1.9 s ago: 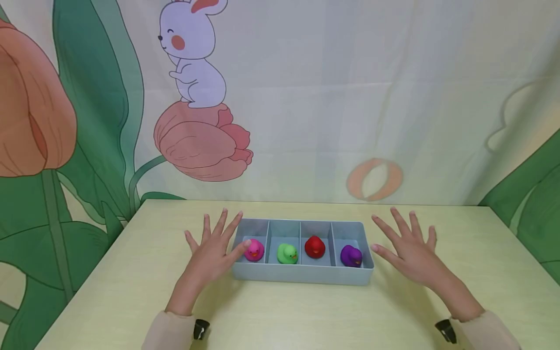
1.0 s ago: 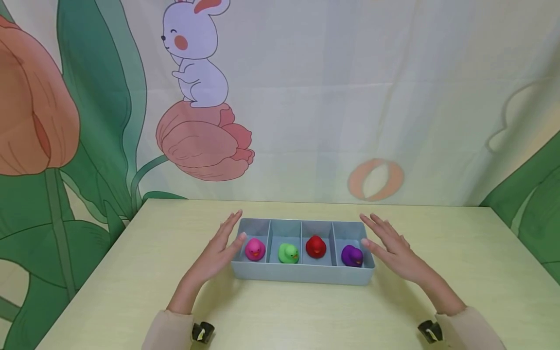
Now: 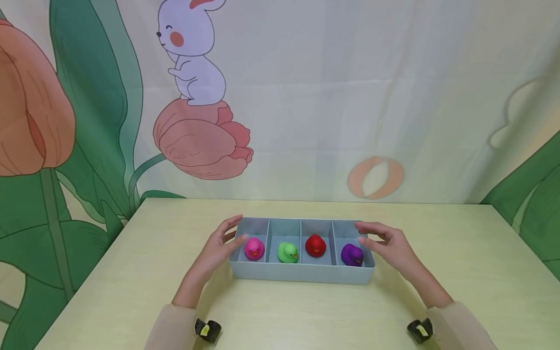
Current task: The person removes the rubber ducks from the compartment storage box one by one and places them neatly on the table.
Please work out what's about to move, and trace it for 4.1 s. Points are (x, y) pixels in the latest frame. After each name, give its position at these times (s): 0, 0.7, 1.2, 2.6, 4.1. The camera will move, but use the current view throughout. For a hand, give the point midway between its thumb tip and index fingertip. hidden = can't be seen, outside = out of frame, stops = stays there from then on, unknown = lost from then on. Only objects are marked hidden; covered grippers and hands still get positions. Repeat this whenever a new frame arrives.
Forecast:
purple rubber duck: (352, 255) (352, 255) (352, 255) (349, 238) (382, 235)
right hand: (351, 227) (346, 248) (348, 252) (347, 235) (377, 228)

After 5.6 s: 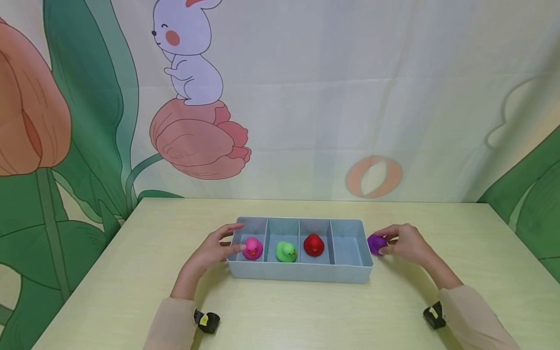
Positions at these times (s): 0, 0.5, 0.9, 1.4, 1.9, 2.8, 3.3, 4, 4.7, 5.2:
red rubber duck: (313, 245) (313, 245) (313, 245) (313, 245) (313, 245) (314, 245) (313, 245) (316, 242) (331, 232) (356, 230)
right hand: (370, 238) (372, 229) (366, 226) (344, 229) (321, 233) (309, 237) (308, 239) (311, 236) (328, 226) (352, 224)

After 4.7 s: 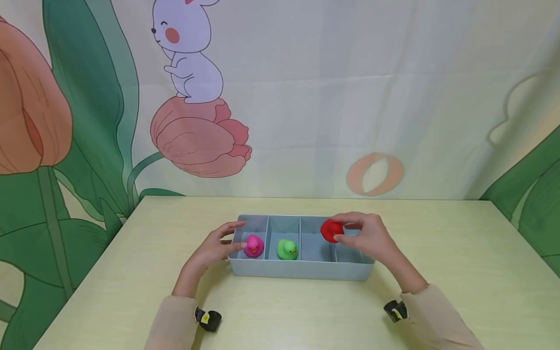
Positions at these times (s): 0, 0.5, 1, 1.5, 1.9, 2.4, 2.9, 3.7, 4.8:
red rubber duck: (332, 230) (357, 228) (384, 227) (397, 231) (401, 237) (401, 243) stops
right hand: (329, 224) (353, 222) (379, 219) (390, 224) (393, 230) (392, 236) (393, 239) (380, 229) (327, 232)

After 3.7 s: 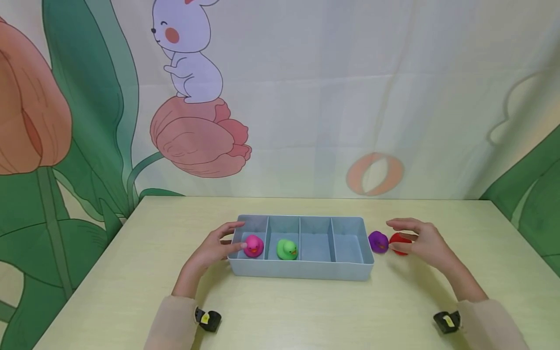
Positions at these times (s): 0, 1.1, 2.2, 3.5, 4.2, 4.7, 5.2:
green rubber duck: (287, 250) (287, 250) (287, 250) (284, 249) (287, 237) (300, 236) (328, 231)
right hand: (380, 229) (327, 232) (286, 237) (285, 245) (285, 233) (298, 231) (326, 227)

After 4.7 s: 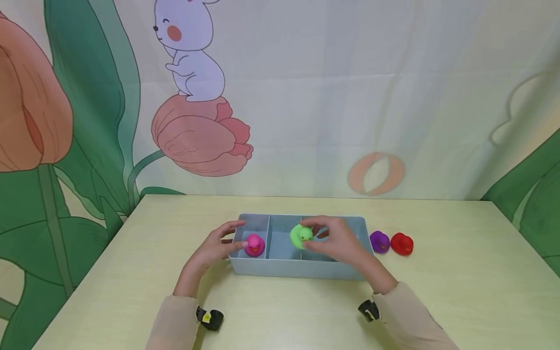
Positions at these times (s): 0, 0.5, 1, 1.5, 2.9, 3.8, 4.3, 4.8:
green rubber duck: (301, 235) (329, 230) (359, 232) (385, 237) (387, 266) stops
right hand: (300, 231) (327, 226) (356, 228) (379, 232) (378, 261) (378, 257) (372, 245) (343, 239)

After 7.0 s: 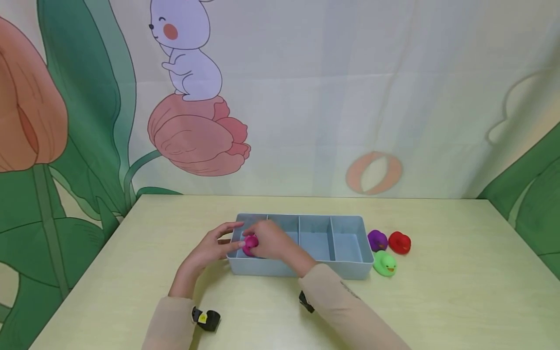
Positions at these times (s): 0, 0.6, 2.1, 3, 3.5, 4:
pink rubber duck: (251, 245) (249, 247) (281, 227) (344, 227) (376, 230) (400, 243)
right hand: (249, 238) (252, 241) (280, 222) (341, 224) (371, 226) (392, 237)

